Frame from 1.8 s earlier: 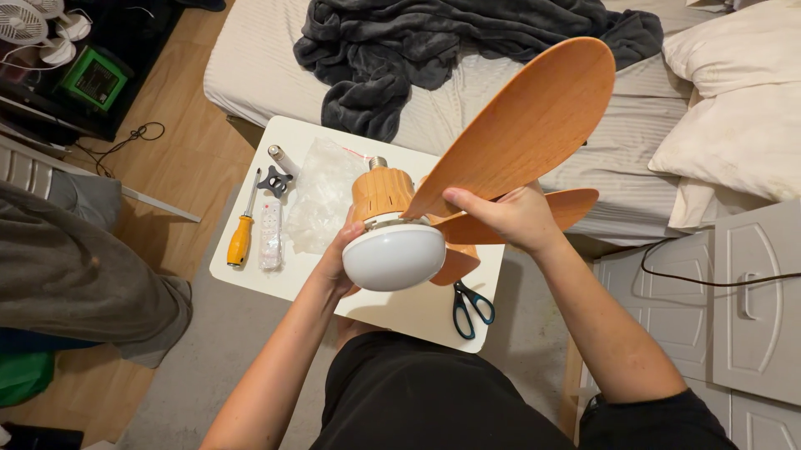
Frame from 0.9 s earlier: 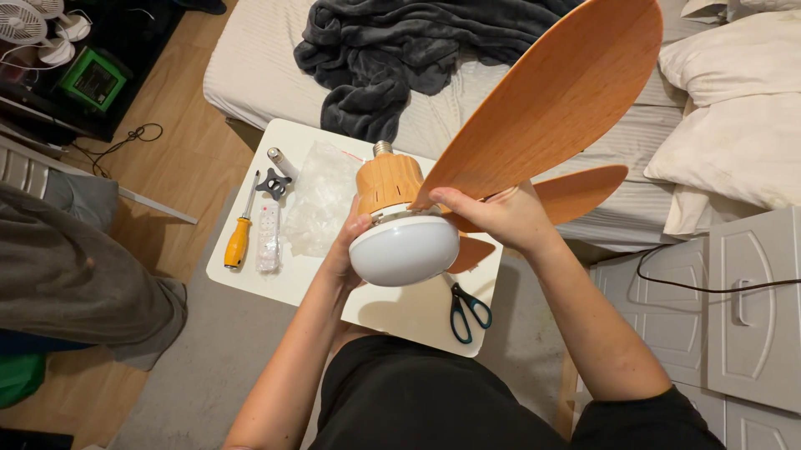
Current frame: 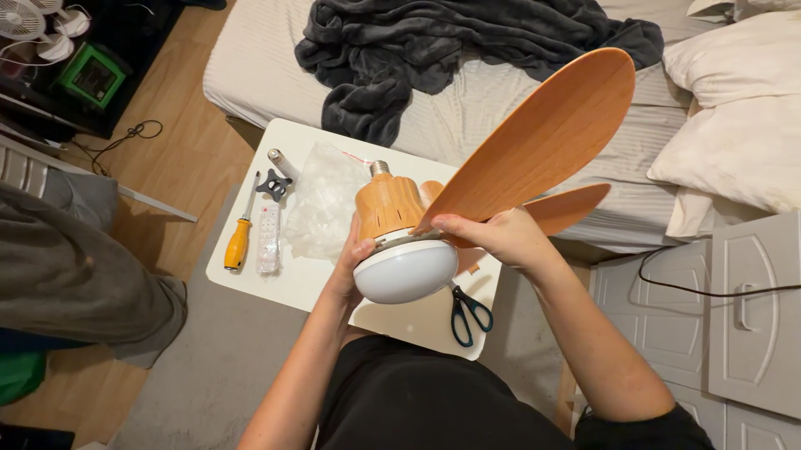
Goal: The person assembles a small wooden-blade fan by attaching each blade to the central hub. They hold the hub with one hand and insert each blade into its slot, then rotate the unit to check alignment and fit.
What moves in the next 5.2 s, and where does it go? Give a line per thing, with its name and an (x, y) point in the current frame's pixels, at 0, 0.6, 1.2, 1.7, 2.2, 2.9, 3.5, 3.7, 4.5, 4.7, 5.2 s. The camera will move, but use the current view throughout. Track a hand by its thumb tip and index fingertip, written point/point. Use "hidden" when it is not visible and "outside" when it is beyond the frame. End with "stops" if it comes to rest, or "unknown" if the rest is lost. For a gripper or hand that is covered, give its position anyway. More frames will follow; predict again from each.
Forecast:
wood-look fan hub with white light dome: (397, 233) (397, 222) (389, 238) (400, 232) (404, 232) (414, 236) (408, 227) stops
wood-look fan blade: (536, 139) (558, 117) (545, 139) (601, 142) (624, 135) (642, 171) (641, 137) (636, 128) (633, 128) (633, 125) (624, 127)
left hand: (367, 242)/(375, 198) (364, 232)/(381, 187) (357, 250)/(378, 206) (374, 250)/(378, 189) (385, 247)/(372, 186) (390, 244)/(383, 189) (391, 240)/(373, 180) stops
right hand: (441, 222)/(439, 220) (446, 205)/(448, 197) (437, 229)/(436, 222) (461, 223)/(457, 213) (471, 221)/(471, 210) (487, 223)/(479, 209) (494, 212)/(497, 198) (490, 212)/(490, 194) (481, 215)/(483, 199) stops

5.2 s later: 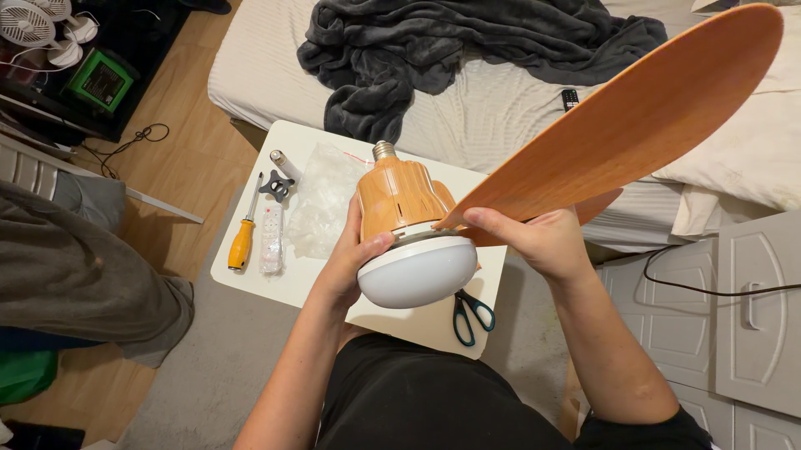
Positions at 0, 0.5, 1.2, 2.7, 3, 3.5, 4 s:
wood-look fan hub with white light dome: (407, 228) (394, 225) (384, 225) (366, 202) (361, 206) (360, 215) (361, 208)
wood-look fan blade: (623, 125) (571, 127) (568, 139) (569, 208) (547, 186) (525, 201) (527, 190)
left hand: (390, 239)/(373, 181) (378, 233)/(367, 185) (363, 236)/(358, 183) (338, 206)/(355, 156) (343, 219)/(352, 153) (341, 229)/(347, 163) (341, 225)/(345, 158)
right hand: (477, 215)/(478, 200) (459, 211)/(457, 202) (451, 220)/(450, 208) (404, 217)/(398, 209) (408, 221)/(410, 210) stops

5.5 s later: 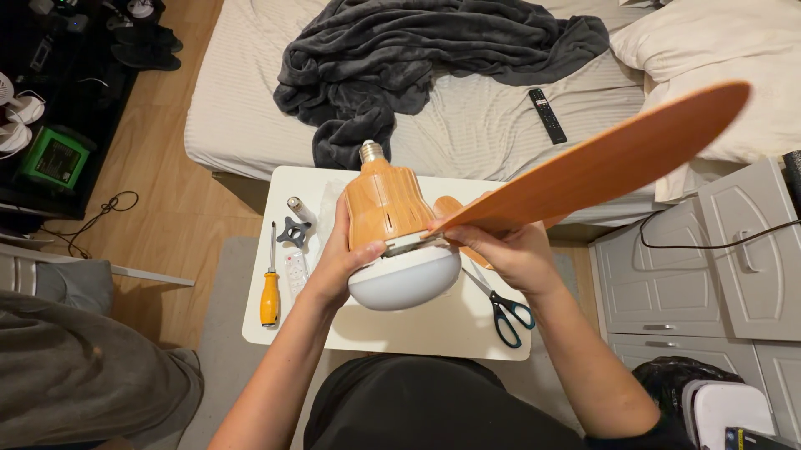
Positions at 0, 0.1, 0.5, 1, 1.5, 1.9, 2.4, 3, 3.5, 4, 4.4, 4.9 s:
wood-look fan blade: (598, 165) (590, 168) (577, 177) (614, 152) (634, 173) (639, 160) (637, 187) (602, 136) (591, 136) (662, 111) (625, 123) (613, 118)
left hand: (380, 249)/(363, 180) (380, 249)/(363, 183) (384, 251)/(366, 190) (383, 248)/(364, 183) (381, 246)/(369, 176) (383, 244)/(371, 173) (378, 255)/(371, 177) (379, 239)/(372, 173) (374, 240)/(367, 177) (366, 234)/(365, 176) (387, 237)/(366, 171) (379, 236)/(370, 176)
right hand: (452, 230)/(448, 218) (452, 229)/(446, 216) (451, 234)/(446, 220) (458, 225)/(453, 215) (474, 219)/(470, 212) (472, 216)/(467, 208) (481, 226)/(481, 216) (517, 184)/(509, 176) (497, 189)/(490, 181) (519, 180)/(520, 168) (469, 211)/(468, 197) (483, 202)/(484, 186)

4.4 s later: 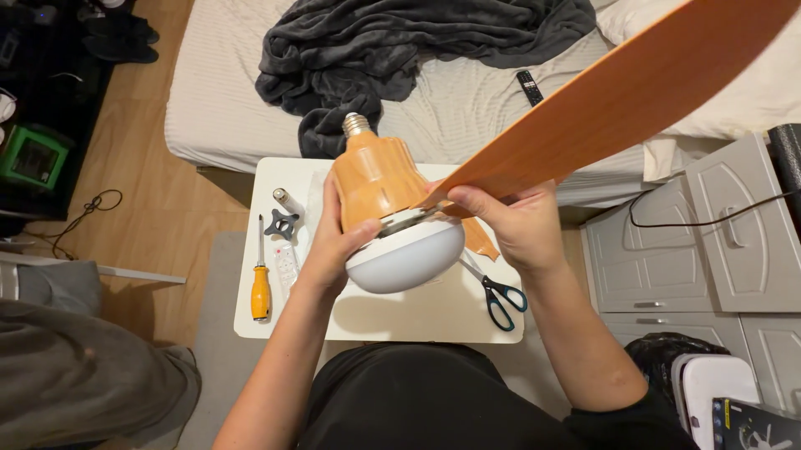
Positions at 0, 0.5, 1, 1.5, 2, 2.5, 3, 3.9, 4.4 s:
wood-look fan hub with white light dome: (388, 209) (389, 210) (390, 213) (394, 215) (391, 209) (388, 228) (382, 231) (412, 225) (410, 212)
wood-look fan blade: (616, 98) (603, 92) (607, 95) (617, 116) (618, 114) (610, 113) (597, 121) (622, 131) (554, 77)
left hand: (375, 225)/(353, 159) (367, 225)/(357, 164) (369, 224)/(358, 166) (370, 232)/(361, 166) (363, 230)/(354, 159) (368, 246)/(352, 184) (362, 251)/(349, 188) (380, 265)/(403, 205) (396, 231)/(388, 185)
right hand: (459, 195)/(457, 181) (472, 186)/(473, 169) (461, 196)/(461, 182) (471, 188)/(458, 186) (463, 189)/(456, 176) (445, 218)/(436, 210) (440, 227)/(434, 217) (504, 196)/(487, 194) (461, 168)/(452, 162)

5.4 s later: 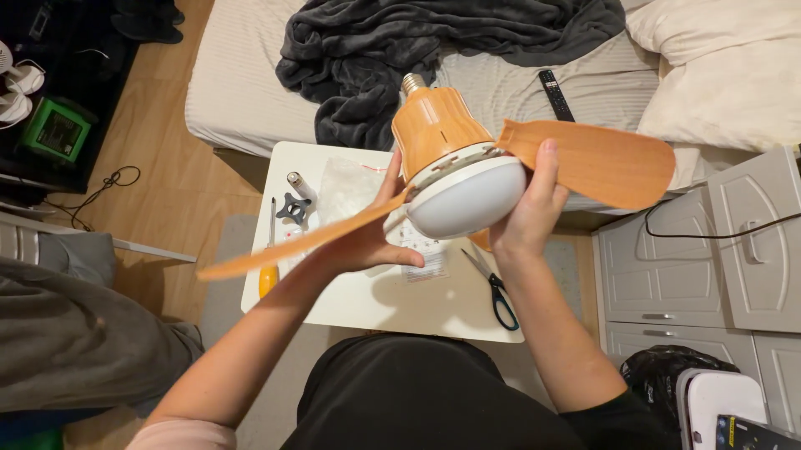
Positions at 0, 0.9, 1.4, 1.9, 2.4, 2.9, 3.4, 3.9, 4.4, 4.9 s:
wood-look fan hub with white light dome: (448, 160) (431, 191) (429, 184) (427, 182) (430, 184) (439, 191) (440, 186) (430, 165) (420, 186) (415, 182)
wood-look fan blade: (591, 161) (654, 104) (650, 122) (655, 140) (656, 152) (656, 130) (659, 168) (663, 134) (643, 139) (643, 159)
left hand: (424, 268)/(393, 150) (415, 283)/(379, 161) (411, 283)/(372, 156) (412, 283)/(370, 155) (411, 283)/(376, 154) (428, 286)/(384, 156) (432, 281)/(385, 145) (426, 268)/(370, 135) (414, 276)/(367, 155) (409, 274)/(364, 155)
right hand: (556, 146)/(524, 141) (523, 178)/(539, 158) (520, 178)/(536, 164) (522, 182)/(534, 169) (520, 190)/(528, 174) (517, 187)/(509, 183) (527, 193)/(525, 179) (520, 171)/(533, 155) (494, 186)/(500, 171) (489, 188)/(489, 177)

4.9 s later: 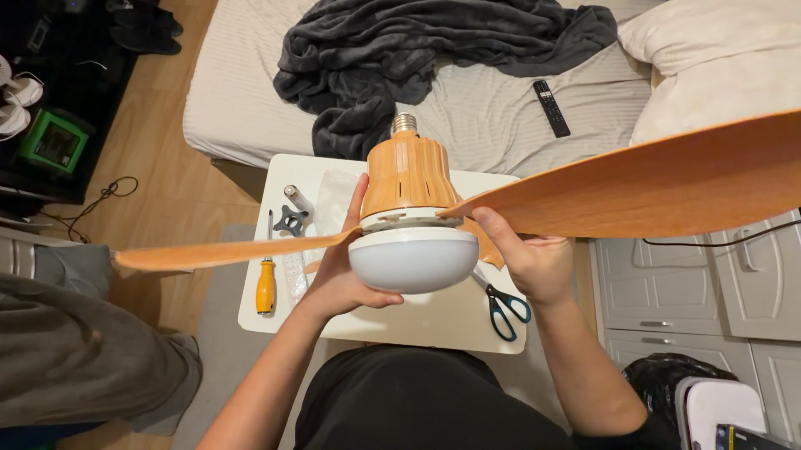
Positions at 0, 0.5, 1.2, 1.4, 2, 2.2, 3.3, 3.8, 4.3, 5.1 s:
wood-look fan hub with white light dome: (411, 207) (419, 217) (419, 220) (420, 201) (411, 209) (406, 203) (492, 127) (445, 152) (400, 154) (357, 157)
wood-look fan blade: (638, 188) (644, 192) (667, 304) (653, 263) (653, 225) (656, 198) (598, 159) (536, 165) (523, 161) (604, 197)
left hand: (406, 302)/(359, 179) (411, 311)/(372, 179) (396, 260)/(357, 203) (418, 281)/(351, 178) (413, 297)/(356, 183) (410, 297)/(351, 183) (465, 223)/(423, 170) (448, 215)/(412, 166) (331, 185)/(367, 160) (300, 190)/(338, 164)
right hand: (485, 214)/(485, 203) (492, 227)/(486, 214) (542, 271)/(525, 264) (508, 242)/(526, 237) (534, 231)/(533, 218) (606, 200)/(586, 194) (595, 175)/(547, 180) (539, 175)/(507, 148) (535, 164)/(495, 151) (516, 194)/(521, 152)

